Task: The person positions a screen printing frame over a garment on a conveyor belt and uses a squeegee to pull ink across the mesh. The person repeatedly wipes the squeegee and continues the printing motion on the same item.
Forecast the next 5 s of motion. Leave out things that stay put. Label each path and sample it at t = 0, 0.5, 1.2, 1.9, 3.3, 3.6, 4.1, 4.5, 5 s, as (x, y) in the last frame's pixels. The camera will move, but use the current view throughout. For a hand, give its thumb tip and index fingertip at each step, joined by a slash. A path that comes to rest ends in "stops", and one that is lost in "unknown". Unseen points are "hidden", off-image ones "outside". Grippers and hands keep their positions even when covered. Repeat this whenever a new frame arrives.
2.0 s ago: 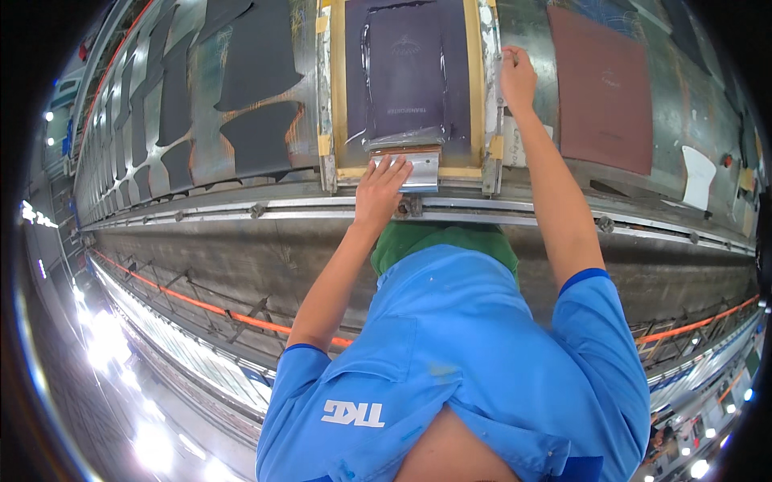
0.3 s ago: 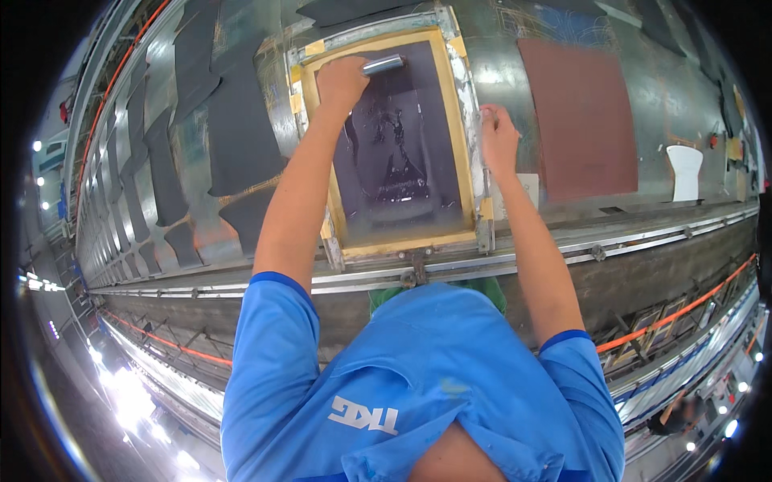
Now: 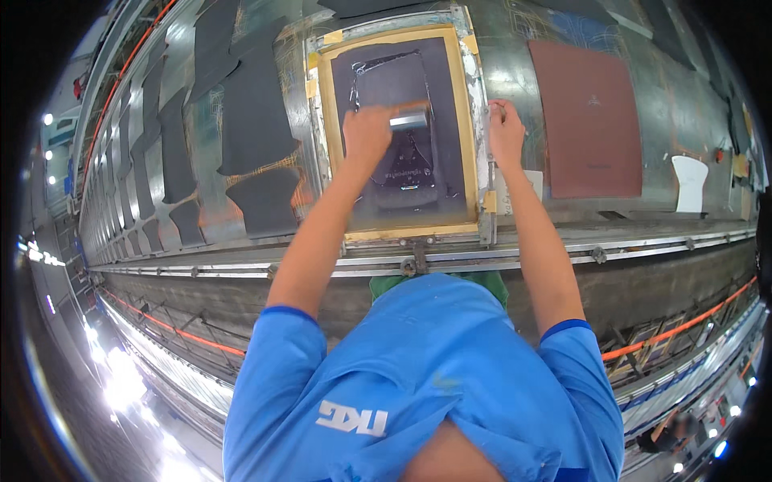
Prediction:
screen printing frame with purple mesh: (397, 125) (399, 125) (266, 161) (271, 158) (269, 158) (270, 160) (271, 155) (196, 186) (196, 190)
metal-handled squeegee: (396, 117) (412, 210) (278, 227) (265, 157) (259, 103) (269, 169) (271, 226) (205, 237) (201, 248)
left hand: (383, 125)/(393, 113) (404, 224)/(412, 205) (278, 242)/(278, 223) (263, 174)/(265, 155) (255, 113)/(258, 103) (261, 174)/(269, 164) (270, 238)/(268, 222) (207, 245)/(205, 232) (203, 258)/(200, 246)
right hand: (495, 105)/(492, 104) (497, 90)/(493, 87) (329, 124)/(331, 121) (333, 125)/(337, 122) (331, 129)/(335, 127) (332, 124)/(337, 122) (318, 109)/(322, 105) (222, 159)/(226, 155) (216, 163)/(221, 159)

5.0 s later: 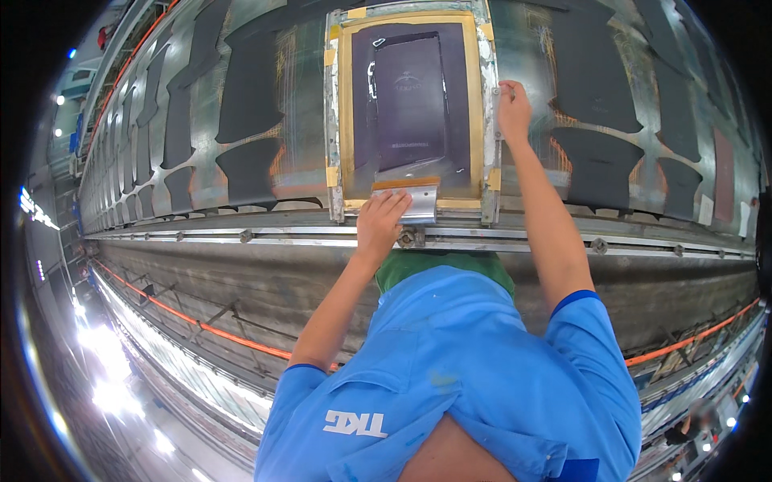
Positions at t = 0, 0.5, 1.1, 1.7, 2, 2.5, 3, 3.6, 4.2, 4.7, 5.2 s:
screen printing frame with purple mesh: (411, 108) (411, 107) (412, 106) (410, 107) (410, 105) (415, 107) (287, 121) (259, 138) stops
metal-handled squeegee: (404, 201) (405, 85) (409, 153) (401, 40) (405, 65) (414, 183) (286, 191) (254, 215) (250, 89) (252, 165) (248, 88)
left hand: (398, 219)/(409, 196) (393, 93)/(404, 77) (398, 165)/(412, 153) (389, 48)/(397, 40) (395, 72)/(404, 64) (406, 192)/(416, 176) (285, 205)/(289, 186) (254, 228)/(253, 209) (244, 100)/(250, 88) (247, 172)/(252, 164) (241, 97)/(247, 90)
right hand: (504, 85)/(502, 84) (507, 94)/(506, 93) (506, 91)/(505, 91) (505, 95)/(504, 96) (505, 94)/(504, 94) (508, 81)/(506, 80) (362, 85)/(365, 83) (311, 101)/(317, 99) (320, 108)/(328, 108) stops

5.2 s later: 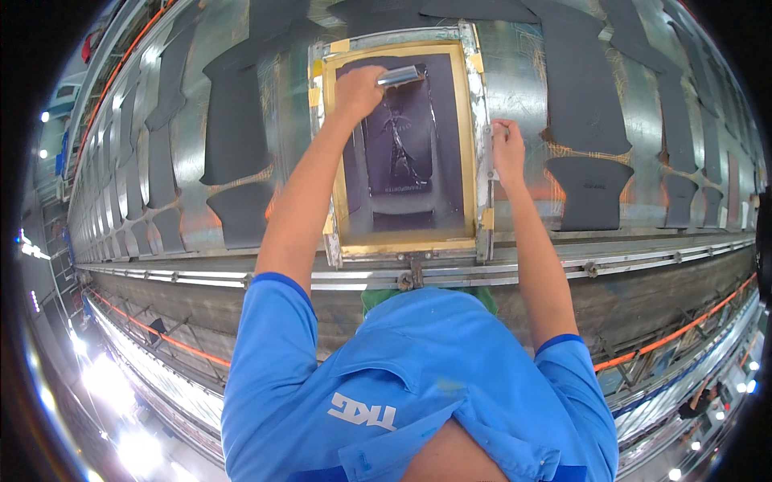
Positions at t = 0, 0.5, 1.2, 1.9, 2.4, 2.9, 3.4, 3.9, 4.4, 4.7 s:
screen printing frame with purple mesh: (401, 143) (400, 142) (353, 137) (251, 169) (252, 168) (249, 169) (256, 168) (251, 170) (260, 166) (243, 167)
metal-handled squeegee: (392, 77) (399, 144) (354, 225) (252, 248) (242, 154) (244, 155) (246, 200) (245, 120) (254, 233) (236, 238)
left hand: (381, 87)/(388, 79) (388, 151)/(402, 140) (349, 241)/(355, 219) (250, 258)/(252, 245) (235, 163)/(240, 151) (236, 164)/(244, 154) (239, 205)/(245, 195) (237, 129)/(245, 120) (252, 236)/(254, 227) (234, 247)/(233, 234)
right hand: (497, 125)/(496, 125) (495, 122)/(494, 122) (448, 102)/(446, 98) (306, 132)/(311, 128) (310, 143)/(315, 141) (309, 140)/(313, 138) (314, 137)/(318, 135) (311, 144)/(316, 142) (317, 132)/(321, 129) (280, 127)/(286, 123)

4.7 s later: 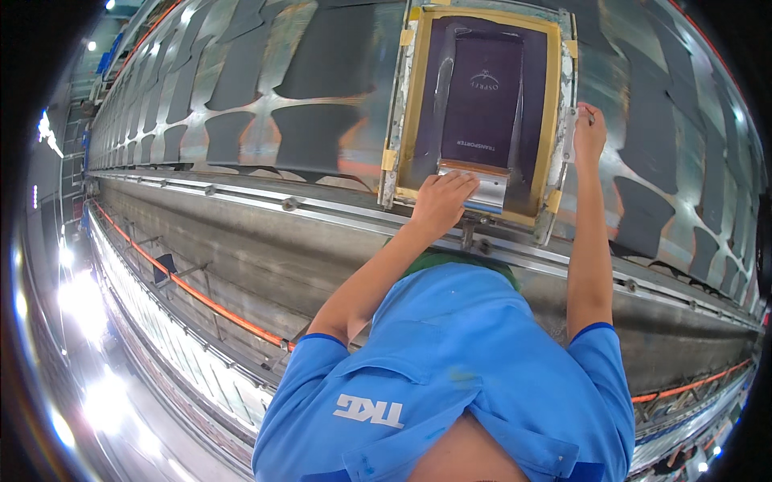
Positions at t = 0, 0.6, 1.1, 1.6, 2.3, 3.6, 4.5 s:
screen printing frame with purple mesh: (481, 110) (324, 93) (330, 97) (326, 97) (329, 96) (309, 93) (252, 105)
metal-handled squeegee: (472, 187) (303, 159) (312, 134) (334, 47) (317, 106) (288, 157) (234, 138)
left hand: (457, 196)/(472, 180) (298, 175)/(306, 157) (306, 150)/(314, 131) (323, 55)/(332, 47) (307, 112)/(317, 102) (275, 166)/(283, 149) (231, 152)/(234, 137)
right hand: (577, 107)/(574, 104) (404, 78)/(407, 78) (408, 81)/(411, 82) (404, 86)/(407, 87) (407, 83)/(411, 85) (370, 66)/(375, 65) (297, 80)/(304, 80)

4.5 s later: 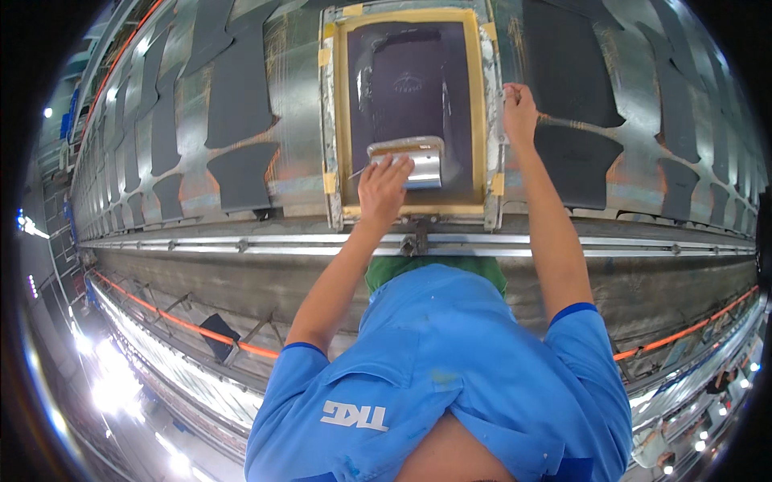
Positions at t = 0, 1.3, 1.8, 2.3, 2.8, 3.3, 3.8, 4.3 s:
screen printing frame with purple mesh: (409, 111) (409, 109) (408, 107) (397, 100) (256, 130) (253, 134) stops
metal-handled squeegee: (407, 164) (401, 63) (410, 108) (402, 193) (258, 200) (254, 220) (241, 95) (249, 169)
left hand: (399, 185)/(412, 162) (389, 71)/(401, 59) (396, 117)/(408, 105) (391, 208)/(399, 187) (257, 213)/(257, 195) (252, 230)/(252, 214) (232, 107)/(239, 96) (242, 178)/(249, 168)
right hand: (509, 87)/(508, 87) (509, 90)/(508, 91) (507, 90)/(506, 90) (499, 67)/(498, 66) (322, 95)/(325, 93) (312, 98)/(317, 95) stops

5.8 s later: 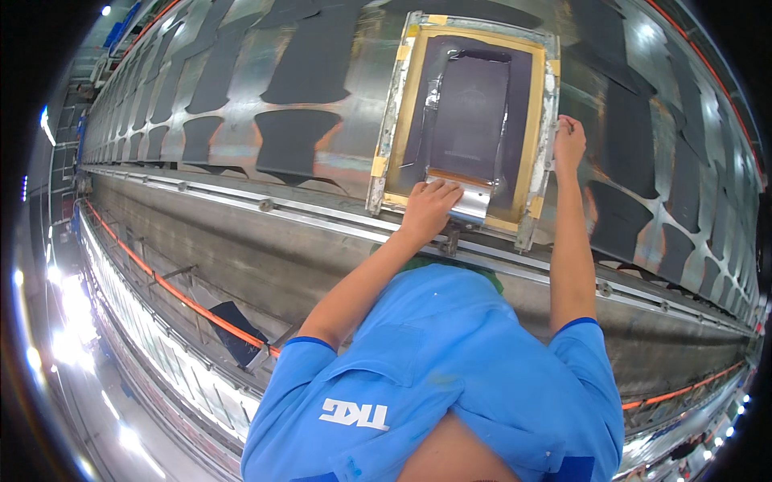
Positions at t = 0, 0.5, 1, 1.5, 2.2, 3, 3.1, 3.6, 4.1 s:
screen printing frame with purple mesh: (468, 120) (326, 98) (313, 105) (314, 105) (317, 106) (313, 105) (316, 106) (316, 102) (225, 104)
metal-handled squeegee: (457, 196) (308, 164) (287, 181) (319, 66) (292, 163) (317, 80) (309, 104) (285, 164) (208, 155)
left hand: (445, 207)/(458, 190) (301, 177)/(310, 160) (281, 193)/(288, 174) (307, 73)/(318, 64) (285, 165)/(294, 158) (307, 83)/(315, 76) (299, 109)/(308, 101) (279, 171)/(284, 158) (205, 166)/(209, 152)
right hand: (563, 120)/(561, 119) (407, 90)/(410, 91) (388, 86)/(394, 87) (389, 94)/(394, 95) (391, 90)/(396, 91) (389, 93)/(394, 94) (391, 93)/(396, 94) (387, 76)/(393, 75) (263, 86)/(269, 85)

